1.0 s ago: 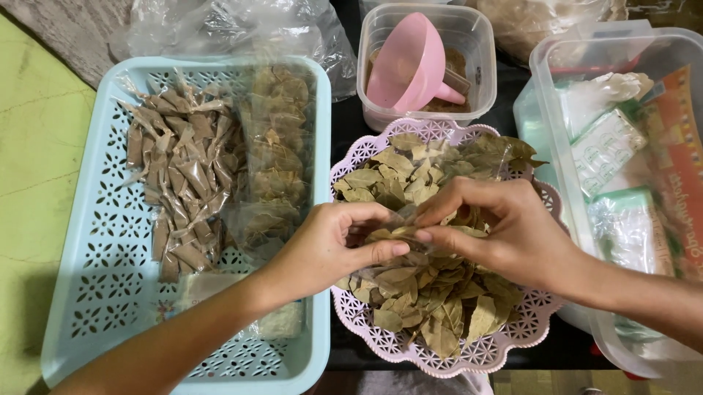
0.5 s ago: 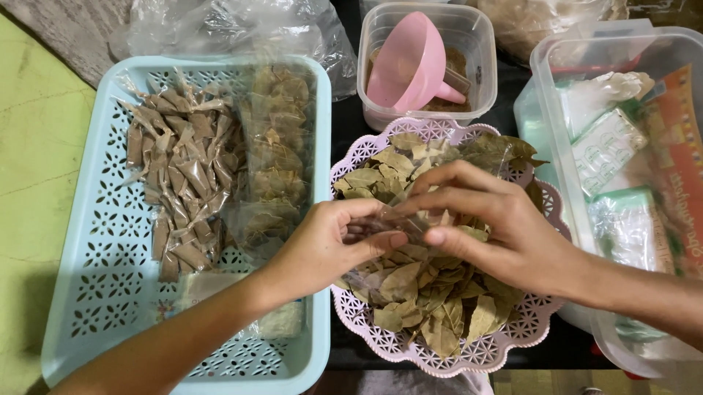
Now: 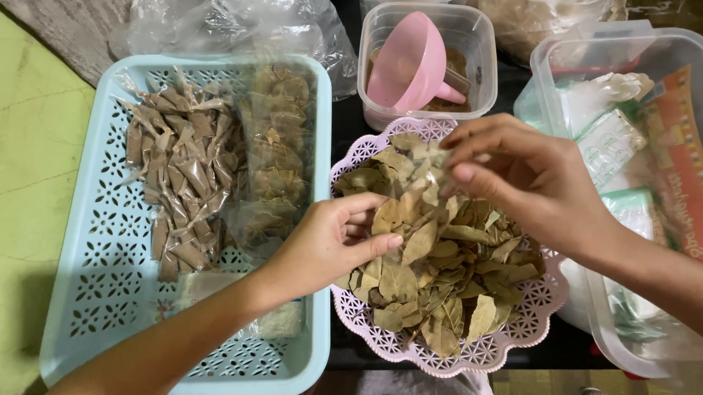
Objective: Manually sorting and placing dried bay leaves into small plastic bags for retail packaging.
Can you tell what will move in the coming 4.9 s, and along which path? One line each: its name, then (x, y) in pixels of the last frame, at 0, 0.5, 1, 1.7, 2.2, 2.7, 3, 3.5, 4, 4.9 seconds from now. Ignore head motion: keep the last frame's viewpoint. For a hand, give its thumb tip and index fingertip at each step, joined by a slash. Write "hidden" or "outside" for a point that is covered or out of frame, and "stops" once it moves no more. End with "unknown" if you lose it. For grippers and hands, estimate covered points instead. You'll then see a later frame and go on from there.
small clear plastic bag of bay leaves: (409, 228) (407, 236) (405, 236) (403, 234) (403, 237) (404, 239) (406, 241) (405, 237) (404, 234) (406, 213)
large dried bay leaf: hidden hidden hidden (465, 228) (496, 130) (462, 174) (436, 207) (414, 209) (415, 205) (413, 190)
small dried bay leaf: hidden hidden hidden hidden (550, 121) (511, 174) (502, 174) (489, 175) (491, 142) hidden
left hand: (399, 244)/(406, 210) (398, 250)/(403, 221) (397, 249)/(405, 222) (395, 242)/(406, 213) (397, 244)/(404, 216) (400, 246)/(404, 220) (401, 253)/(410, 221) (400, 244)/(380, 248) (399, 243)/(403, 230) (391, 222)/(397, 207)
right hand: (461, 172)/(446, 166) (485, 204)/(464, 195) (478, 227)/(455, 214) (477, 203)/(458, 182) (562, 88)/(566, 71) (510, 156)/(511, 137) (471, 205)/(472, 189) (496, 160)/(492, 145) (511, 127)/(508, 108) (458, 219)/(446, 196)

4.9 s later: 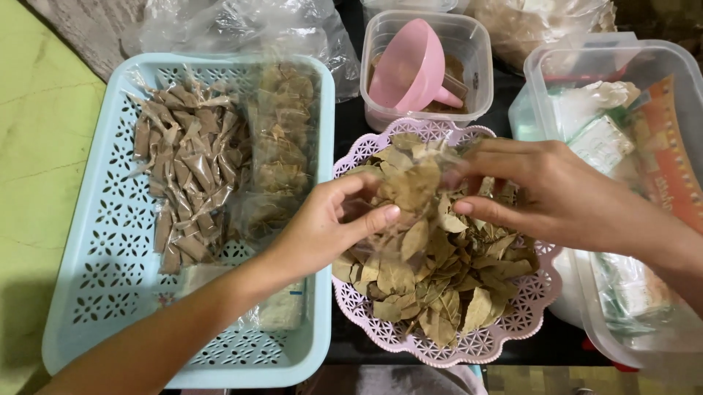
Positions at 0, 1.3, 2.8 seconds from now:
small clear plastic bag of bay leaves: (408, 206) (242, 135) (244, 140)
left hand: (394, 214)/(399, 201) (249, 157)/(232, 141) (356, 207)/(359, 183)
right hand: (457, 210)/(446, 191) (462, 215)/(450, 204) (449, 225)/(450, 215)

